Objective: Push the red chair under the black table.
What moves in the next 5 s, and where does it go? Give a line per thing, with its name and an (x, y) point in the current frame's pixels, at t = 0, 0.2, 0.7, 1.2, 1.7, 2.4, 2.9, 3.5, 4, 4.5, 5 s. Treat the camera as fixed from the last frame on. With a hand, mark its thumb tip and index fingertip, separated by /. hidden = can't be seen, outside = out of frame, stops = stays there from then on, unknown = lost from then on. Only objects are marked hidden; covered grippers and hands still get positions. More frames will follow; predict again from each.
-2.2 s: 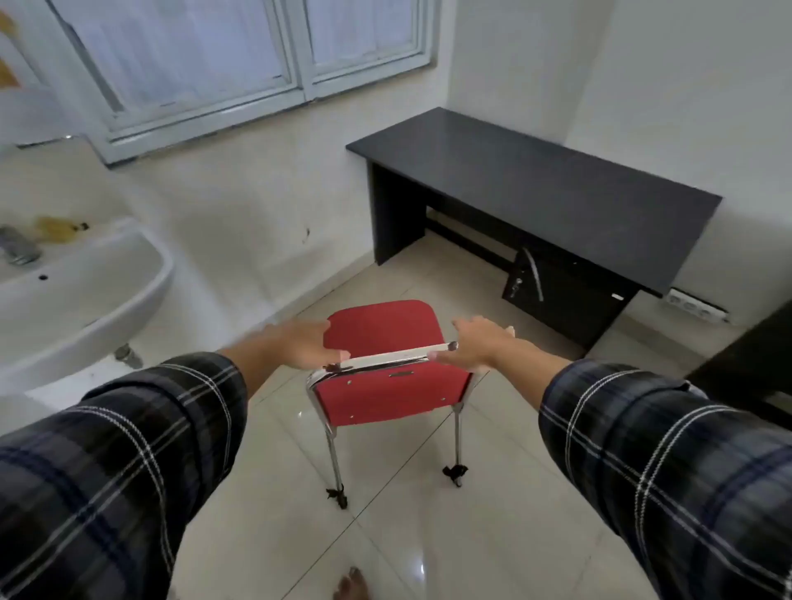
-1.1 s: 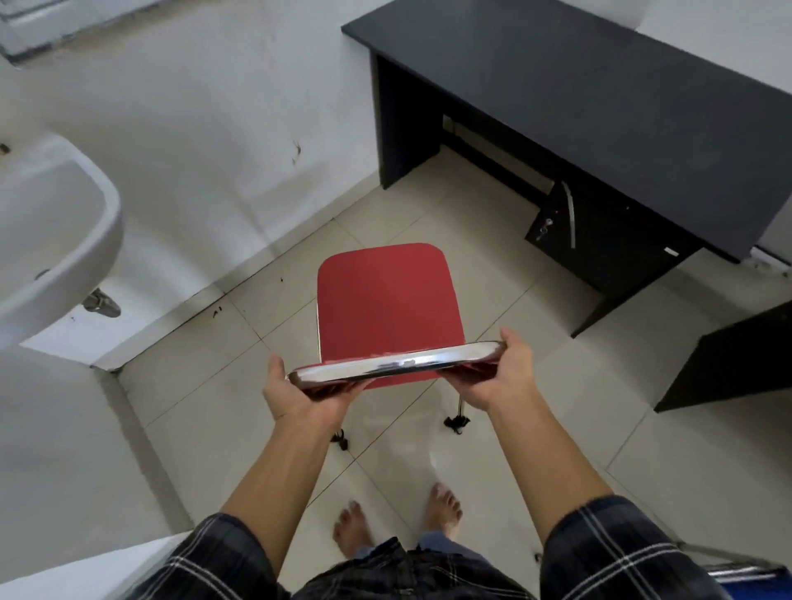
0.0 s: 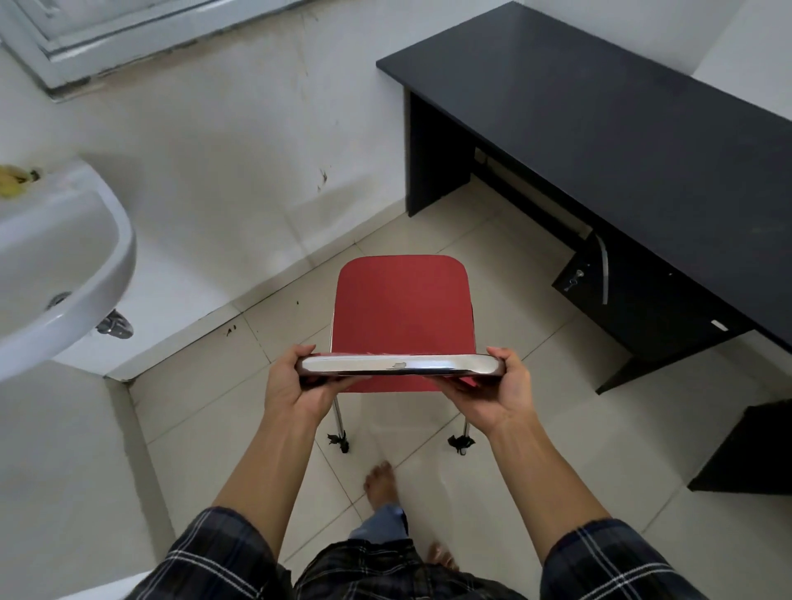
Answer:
red chair with chrome frame: (402, 339) (398, 297) (454, 205) (474, 154) (451, 117) (440, 96) (447, 86) (448, 82) (445, 83) (440, 91) (441, 99)
left hand: (325, 350)/(317, 354) (332, 303)/(324, 305) (390, 209)/(387, 208) (415, 154)/(414, 150) (406, 105)/(405, 103) (418, 70)/(418, 72) (430, 63)/(432, 63) (432, 60)/(432, 61) (432, 59)/(433, 62) (431, 47)/(430, 69) (489, 120)/(475, 107)
right hand: (473, 351)/(466, 353) (464, 313)/(461, 321) (506, 225)/(501, 244) (516, 181)/(504, 199) (484, 150)/(483, 167) (479, 122)/(478, 136) (490, 112)/(485, 121) (484, 111)/(485, 119) (486, 113)/(488, 122) (498, 123)/(481, 140) (513, 170)/(542, 195)

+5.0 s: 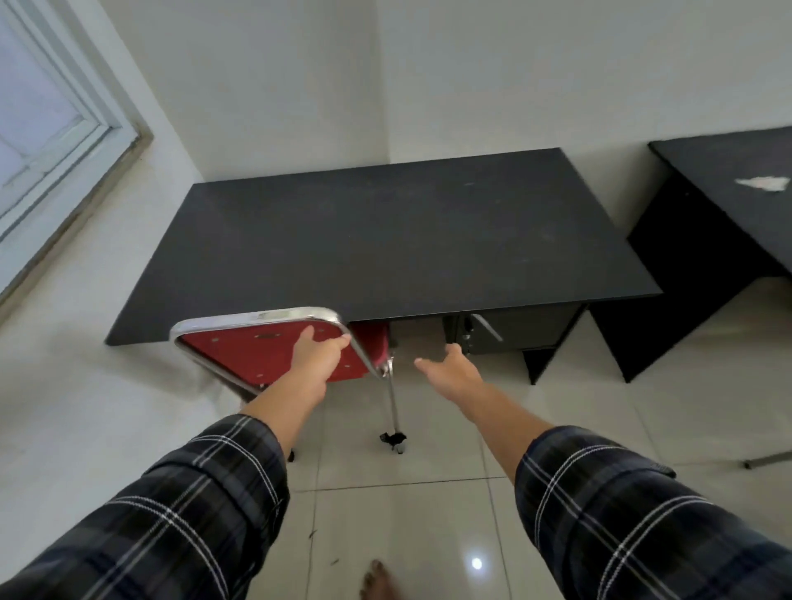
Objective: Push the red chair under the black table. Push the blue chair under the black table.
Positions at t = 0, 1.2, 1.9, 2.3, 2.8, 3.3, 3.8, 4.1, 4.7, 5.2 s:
left hand: (349, 335)/(310, 327) outside outside outside outside outside outside outside outside outside
right hand: (418, 358)/(449, 348) outside outside outside outside outside outside outside outside outside

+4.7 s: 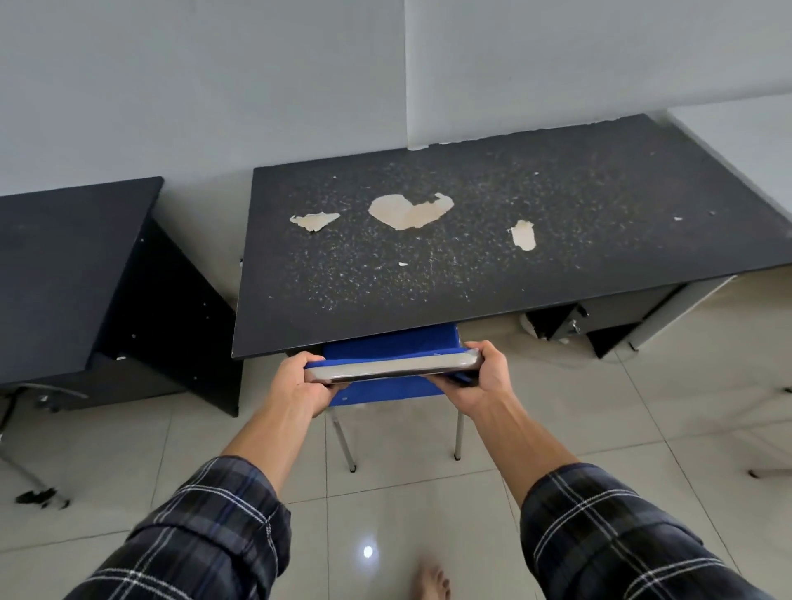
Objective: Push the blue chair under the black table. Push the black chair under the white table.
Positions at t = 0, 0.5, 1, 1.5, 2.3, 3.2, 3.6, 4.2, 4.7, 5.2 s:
blue chair with chrome frame: (392, 365) (386, 366) (400, 357) (375, 352) stops
left hand: (331, 363)/(326, 357) (337, 335)/(334, 331) (350, 323)/(359, 345) (623, 391)/(588, 356) outside outside outside outside outside outside
right hand: (455, 345)/(452, 348) (450, 315)/(448, 324) (469, 321)/(470, 339) (618, 406)/(672, 407) outside outside outside outside outside outside

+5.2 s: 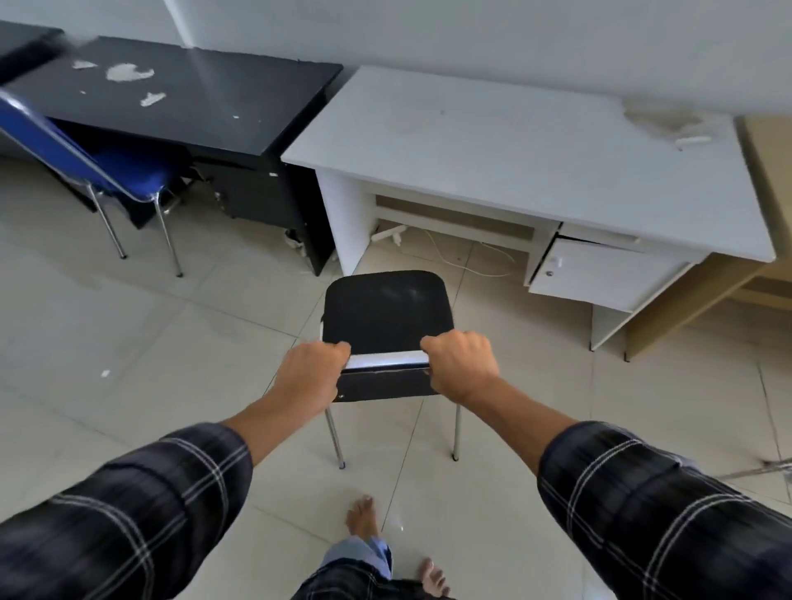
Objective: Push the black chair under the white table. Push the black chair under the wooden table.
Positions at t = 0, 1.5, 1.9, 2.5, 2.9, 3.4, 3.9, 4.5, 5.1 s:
black chair with chrome frame: (387, 340) (389, 239) (388, 234) (388, 223) (366, 246) stops
left hand: (333, 374)/(336, 360) (330, 159)/(338, 157) (330, 157)/(338, 150) (370, 190)/(381, 145) (507, 252)/(542, 213) outside outside outside outside
right hand: (432, 360)/(433, 354) (401, 175)/(401, 172) (402, 169)/(401, 162) (408, 198)/(418, 153) (549, 280)/(593, 237) outside outside outside outside

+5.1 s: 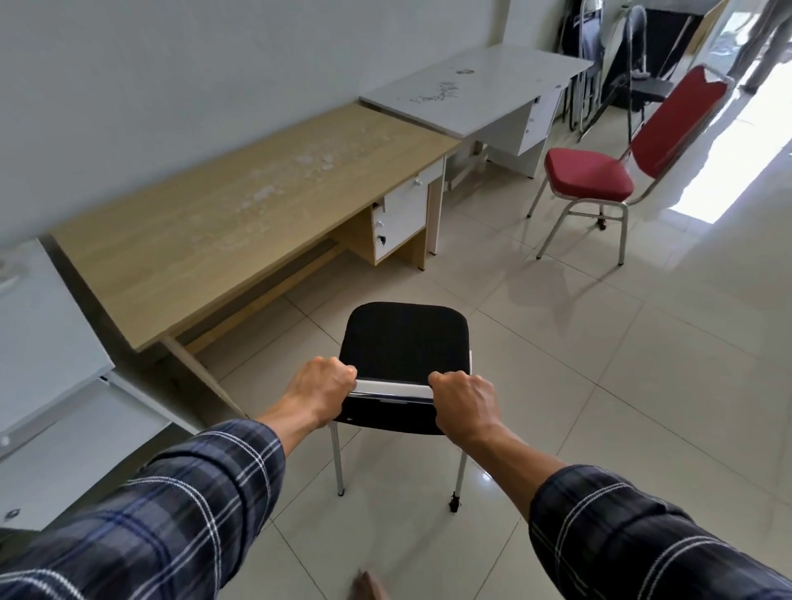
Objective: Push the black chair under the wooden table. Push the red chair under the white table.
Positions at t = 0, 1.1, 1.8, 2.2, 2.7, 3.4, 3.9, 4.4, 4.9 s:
black chair with chrome frame: (401, 371) (293, 336) (282, 326) (276, 327) (274, 309) stops
left hand: (327, 387)/(337, 392) (247, 316)/(252, 310) (225, 283)/(231, 279) (231, 285)/(233, 279) (282, 303)/(260, 263) (547, 216)/(528, 189) (713, 175)/(694, 152) (739, 129)/(728, 111) (769, 99)/(755, 84)
right hand: (438, 399)/(435, 394) (321, 265)/(318, 266) (305, 237)/(295, 239) (301, 234)/(295, 236) (345, 270)/(320, 230) (576, 225)/(599, 192) (739, 190)/(768, 166) (761, 141)/(791, 122) (788, 110)/outside

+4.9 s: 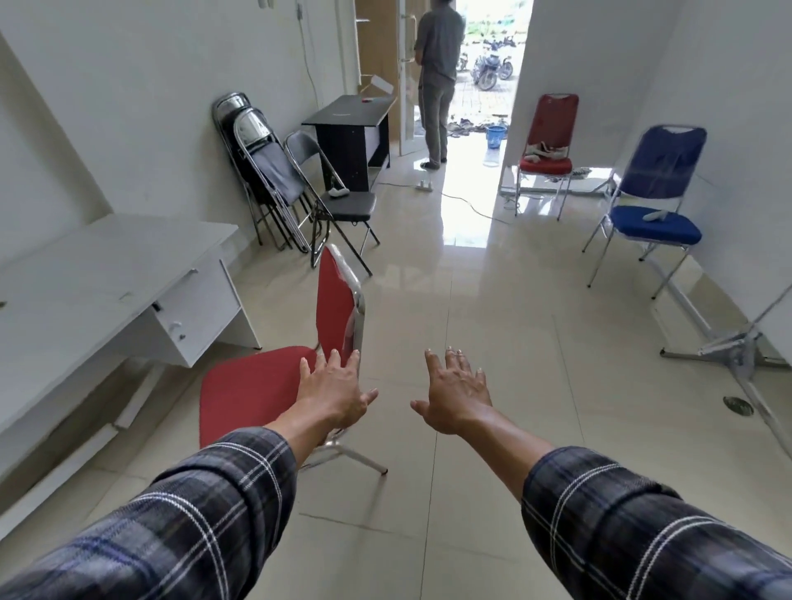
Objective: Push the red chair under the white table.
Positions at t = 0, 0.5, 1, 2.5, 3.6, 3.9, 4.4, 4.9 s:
red chair with chrome frame: (291, 371) (291, 371) (291, 371) (274, 382) (154, 417) (119, 431) (77, 465) (73, 473)
left hand: (376, 384)/(353, 344) (377, 292)/(349, 271) (361, 272)/(323, 263) (334, 296)/(329, 298) (160, 357)/(155, 358) (89, 376)/(88, 375) outside outside
right hand: (413, 398)/(432, 346) (403, 299)/(407, 264) (363, 264)/(349, 236) (321, 264)/(319, 269) (188, 303)/(188, 307) (136, 314)/(132, 318) (49, 346)/(45, 354) (35, 358)/(30, 364)

